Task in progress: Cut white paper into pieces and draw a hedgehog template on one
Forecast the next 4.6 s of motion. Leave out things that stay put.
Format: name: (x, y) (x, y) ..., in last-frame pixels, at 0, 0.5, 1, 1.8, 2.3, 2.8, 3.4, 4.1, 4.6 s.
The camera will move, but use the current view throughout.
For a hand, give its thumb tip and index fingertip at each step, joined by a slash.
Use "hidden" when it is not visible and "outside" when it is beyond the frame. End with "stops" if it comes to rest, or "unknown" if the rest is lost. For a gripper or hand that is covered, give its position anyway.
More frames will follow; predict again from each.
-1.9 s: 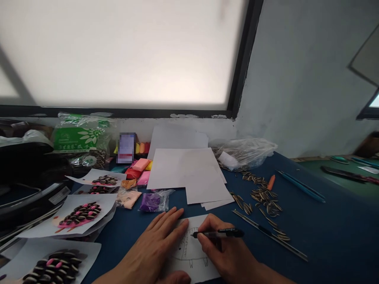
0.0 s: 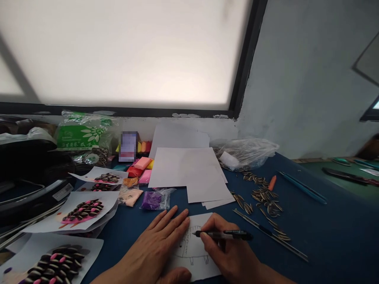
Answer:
black pen: (222, 234) (221, 234) (221, 235) (223, 234) (224, 232) (223, 232) (222, 232) (228, 227) (224, 229)
right hand: (201, 232)/(204, 240) (200, 231)/(204, 237) (201, 232)/(204, 238) (203, 232)/(206, 238) (204, 229)/(207, 235) (204, 230)/(206, 236) (204, 231)/(206, 236) (207, 224)/(211, 231) (205, 227)/(208, 234)

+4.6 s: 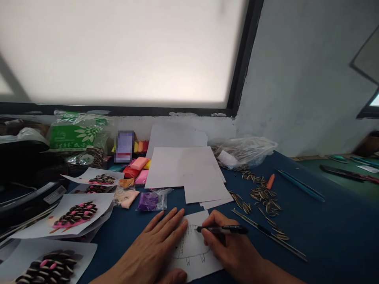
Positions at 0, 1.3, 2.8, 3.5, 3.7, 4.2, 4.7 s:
black pen: (221, 230) (222, 231) (222, 230) (226, 226) (225, 227) (227, 223) (226, 229)
right hand: (202, 228)/(205, 235) (202, 230)/(205, 237) (204, 227)/(207, 237) (205, 224)/(211, 233) (205, 224)/(210, 233) (207, 221)/(211, 229) (201, 226)/(207, 234)

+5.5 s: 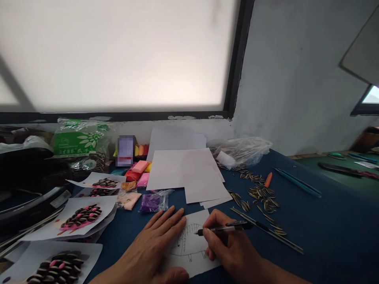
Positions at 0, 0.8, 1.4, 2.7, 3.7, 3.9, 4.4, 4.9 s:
black pen: (224, 229) (217, 231) (215, 234) (214, 238) (217, 233) (218, 234) (218, 235) (222, 231)
left hand: (188, 278)/(190, 219) (185, 262)/(191, 218) stops
right hand: (200, 226)/(206, 233) (196, 231)/(201, 238) (195, 234)/(198, 240) (194, 240)/(198, 245) (197, 236)/(200, 239) (199, 235)/(202, 240) (199, 237)/(201, 242) (202, 230)/(206, 237)

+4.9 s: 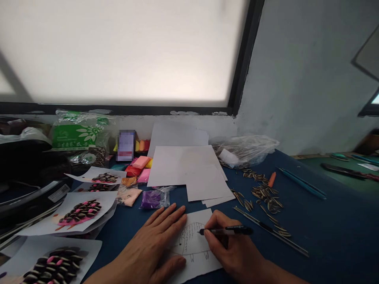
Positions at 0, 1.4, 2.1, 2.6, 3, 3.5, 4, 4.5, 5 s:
black pen: (225, 231) (228, 227) (225, 228) (225, 230) (230, 224) (227, 226) (226, 227) (227, 227) (231, 218)
right hand: (204, 230)/(209, 237) (207, 225)/(211, 234) (204, 228)/(210, 236) (205, 229)/(211, 237) (209, 224)/(213, 231) (208, 225)/(212, 234) (208, 226)/(213, 235) (208, 227)/(213, 235) (212, 220)/(216, 229)

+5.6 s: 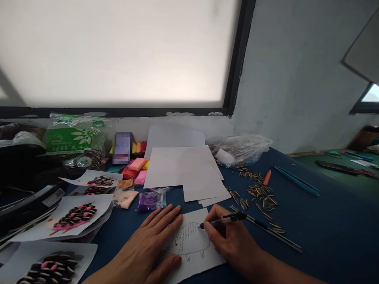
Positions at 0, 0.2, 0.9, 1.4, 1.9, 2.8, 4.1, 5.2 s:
black pen: (222, 221) (222, 221) (223, 221) (223, 221) (223, 222) (225, 218) (224, 219) (221, 236)
left hand: (181, 258)/(187, 218) (181, 258)/(187, 218) (180, 259)/(188, 217) (181, 258)/(186, 218) (181, 258)/(186, 218) (179, 259)/(187, 217) (179, 257)/(188, 217) (179, 248)/(183, 220)
right hand: (204, 221)/(208, 229) (204, 222)/(208, 230) (206, 224)/(210, 231) (206, 223)/(210, 231) (205, 224)/(210, 231) (208, 220)/(212, 228) (207, 221)/(211, 229) (194, 233)/(201, 240)

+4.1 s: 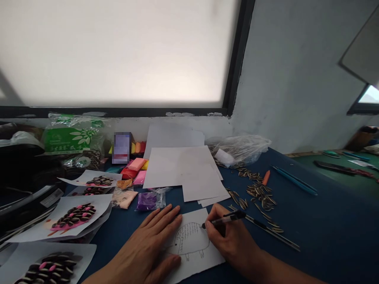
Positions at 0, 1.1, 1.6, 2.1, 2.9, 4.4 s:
black pen: (223, 219) (220, 235) (220, 225) (218, 229) (219, 232) (217, 233)
white paper piece with hedgehog drawing: (189, 245) (190, 243) (192, 237) stops
left hand: (178, 257)/(187, 217) (178, 248)/(182, 220) (178, 245)/(184, 213) (181, 254)/(185, 217) (176, 245)/(185, 217) (178, 247)/(186, 217)
right hand: (206, 221)/(210, 229) (193, 233)/(201, 239) (196, 226)/(205, 232) (196, 227)/(204, 235) (199, 228)/(204, 235) (197, 230)/(201, 238)

